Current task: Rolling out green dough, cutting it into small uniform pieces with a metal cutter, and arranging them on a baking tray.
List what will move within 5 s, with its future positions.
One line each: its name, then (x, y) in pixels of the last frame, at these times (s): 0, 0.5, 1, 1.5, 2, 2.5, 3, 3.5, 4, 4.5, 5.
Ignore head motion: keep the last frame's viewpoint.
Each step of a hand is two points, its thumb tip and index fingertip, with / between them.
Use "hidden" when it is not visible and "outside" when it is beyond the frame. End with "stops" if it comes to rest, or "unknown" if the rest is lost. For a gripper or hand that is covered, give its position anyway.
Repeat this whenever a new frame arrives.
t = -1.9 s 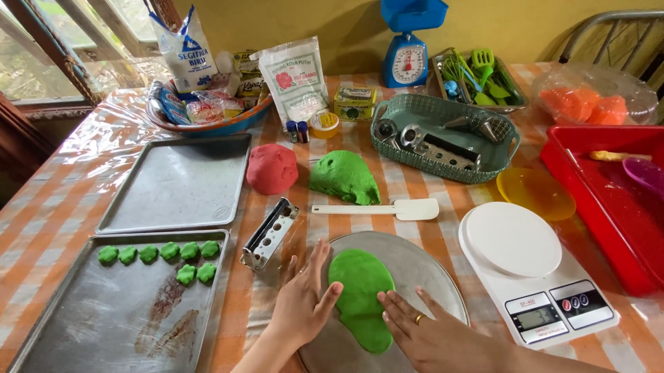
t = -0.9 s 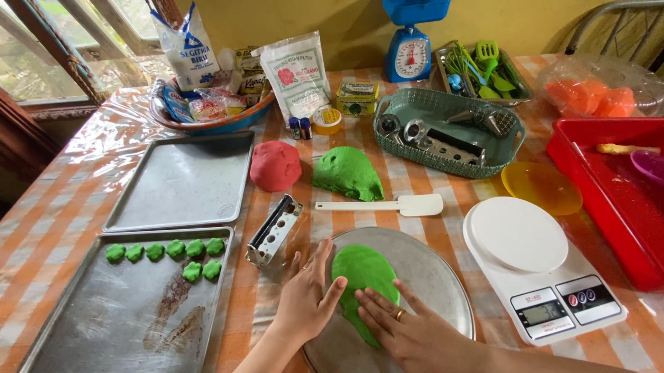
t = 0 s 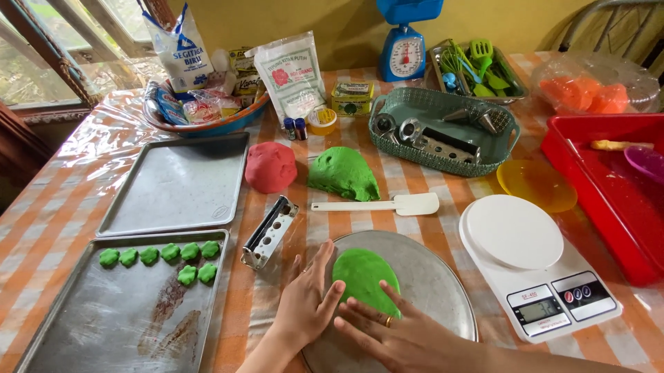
left hand: (343, 282)/(329, 240) (335, 273)/(330, 238) (329, 267)/(327, 236) (327, 275)/(327, 237) (327, 278)/(329, 238) (330, 277)/(330, 238) stops
right hand: (368, 360)/(338, 325) (364, 343)/(349, 263) (357, 340)/(339, 264) (357, 341)/(336, 278) (364, 329)/(338, 279) (375, 273)/(355, 246) (371, 293)/(350, 250) (393, 310)/(377, 235) (426, 299)/(380, 265) (453, 320)/(386, 302) (422, 333)/(376, 305)

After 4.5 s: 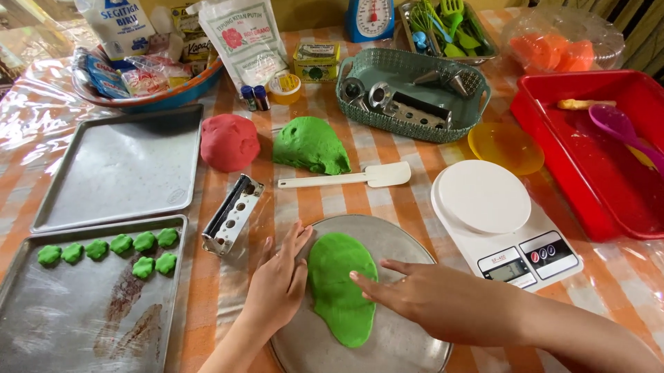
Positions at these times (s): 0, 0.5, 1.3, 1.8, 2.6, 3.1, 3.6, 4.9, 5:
left hand: (299, 264)/(301, 222) (301, 264)/(298, 222) (322, 285)/(322, 240) (368, 330)/(352, 299) (356, 314)/(336, 327) (355, 326)/(337, 305) (357, 334)/(332, 320) (356, 360)/(348, 309) (353, 364)/(345, 309)
right hand: (423, 294)/(356, 283) (393, 311)/(346, 288) (389, 331)/(353, 308) (384, 344)/(366, 297) (397, 339)/(362, 303) (374, 348)/(357, 301) (382, 350)/(368, 304) (383, 361)/(356, 301) (384, 360)/(362, 301)

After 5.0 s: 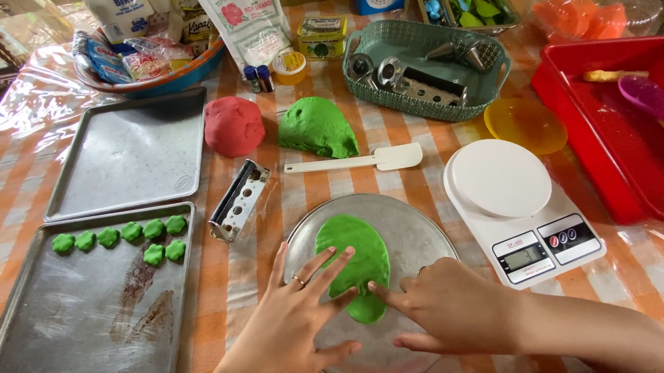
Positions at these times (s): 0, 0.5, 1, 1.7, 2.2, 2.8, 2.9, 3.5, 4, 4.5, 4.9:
round metal pan: (371, 284) (371, 284) (367, 277) (376, 289) (383, 294) stops
left hand: (363, 349)/(354, 293) (354, 321)/(353, 273) (355, 299)/(337, 240) (301, 243)/(302, 211) (305, 236)/(307, 207) (307, 237)/(308, 209) (307, 237)/(308, 210) (306, 242)/(307, 211) (302, 242)/(303, 208) stops
right hand: (394, 344)/(371, 285) (388, 320)/(372, 258) (368, 309)/(353, 239) (342, 258)/(323, 205) (343, 239)/(321, 210) (333, 278)/(316, 221) (330, 295)/(311, 223) (334, 292)/(320, 221) (338, 281)/(328, 228) (339, 298)/(316, 237) (345, 300)/(334, 235)

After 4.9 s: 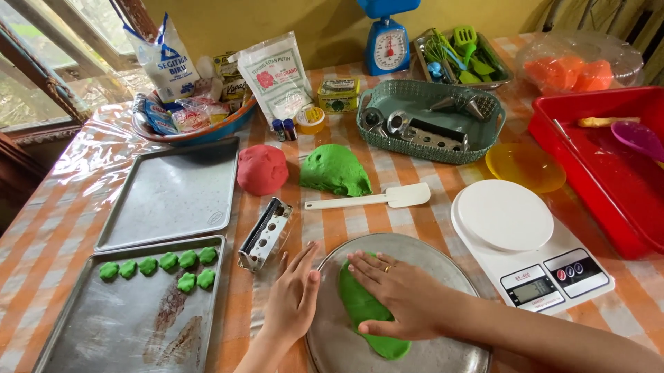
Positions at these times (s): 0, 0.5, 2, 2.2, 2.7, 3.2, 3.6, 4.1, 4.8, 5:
metal cutter with black handle: (265, 234) (265, 234) (264, 231) (294, 231) (388, 289) (389, 295) (386, 295) stops
left hand: (315, 272)/(317, 244) (372, 331)/(367, 272) (275, 233)/(258, 223) (295, 228)/(289, 227) (397, 289)/(387, 281) (398, 295)/(388, 290) (386, 274)/(373, 308) (383, 277)/(376, 301) (384, 277)/(374, 298) (384, 282)/(373, 296)
right hand: (358, 327)/(348, 267) (367, 344)/(367, 264) (372, 250)/(361, 236) (382, 239)/(372, 221) (416, 287)/(400, 274) (417, 292)/(411, 294) (412, 293)/(418, 296) (409, 296)/(396, 283) stops

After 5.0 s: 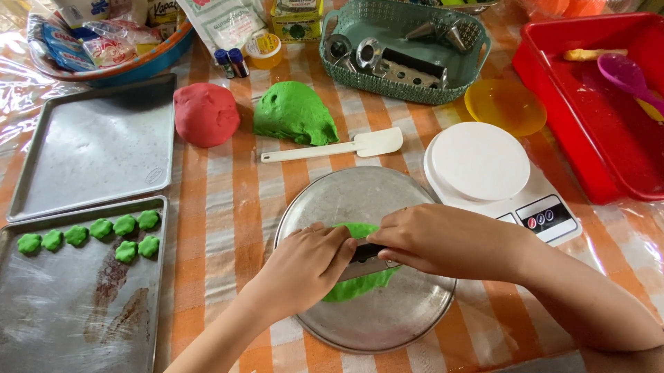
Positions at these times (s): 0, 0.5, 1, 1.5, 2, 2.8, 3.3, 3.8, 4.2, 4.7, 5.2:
metal cutter with black handle: (352, 260) (351, 261) (356, 261) (356, 260) (347, 267) (328, 279) (340, 262) (339, 274) stops
left hand: (353, 245)/(342, 259) (354, 240)/(336, 251) (350, 240)/(338, 243) (345, 237)/(338, 244) (313, 222)/(318, 227) (206, 196)/(217, 192) (200, 197)/(213, 197) (196, 193)/(210, 187) (189, 202)/(200, 196) stops
right hand: (382, 261)/(370, 248) (378, 260)/(389, 258) (329, 203)/(317, 193) (326, 205)/(320, 220) (321, 210)/(320, 208) (242, 280)/(243, 197) (236, 286)/(237, 220) (213, 289)/(229, 209) (217, 306)/(218, 217) (236, 310)/(220, 210) (288, 259)/(291, 189)

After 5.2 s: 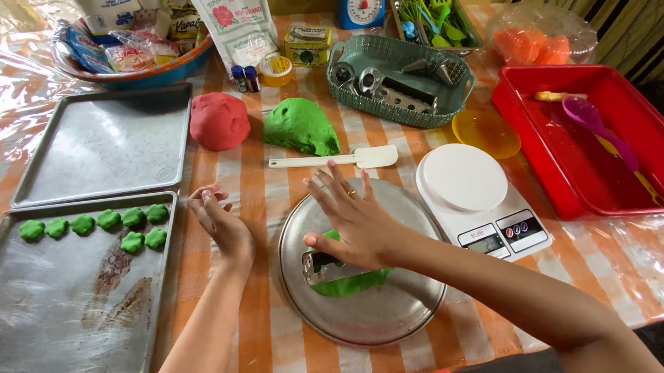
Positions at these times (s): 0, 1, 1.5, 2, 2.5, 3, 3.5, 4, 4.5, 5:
left hand: (208, 194)/(216, 192) (209, 193)/(218, 193) (209, 192)/(218, 192) (190, 199)/(210, 195) (225, 224)/(222, 232) (361, 313)/(347, 291) (333, 289)/(344, 284) (347, 303)/(349, 294) (356, 293)/(362, 276) (355, 304)/(359, 288)
right hand: (301, 244)/(304, 186) (315, 203)/(319, 181) (296, 224)/(306, 194) (263, 275)/(265, 227) (269, 255)/(271, 225) (276, 265)/(271, 227) (278, 269)/(271, 230) (279, 272)/(271, 231) (280, 277)/(272, 233) (281, 276)/(274, 235)

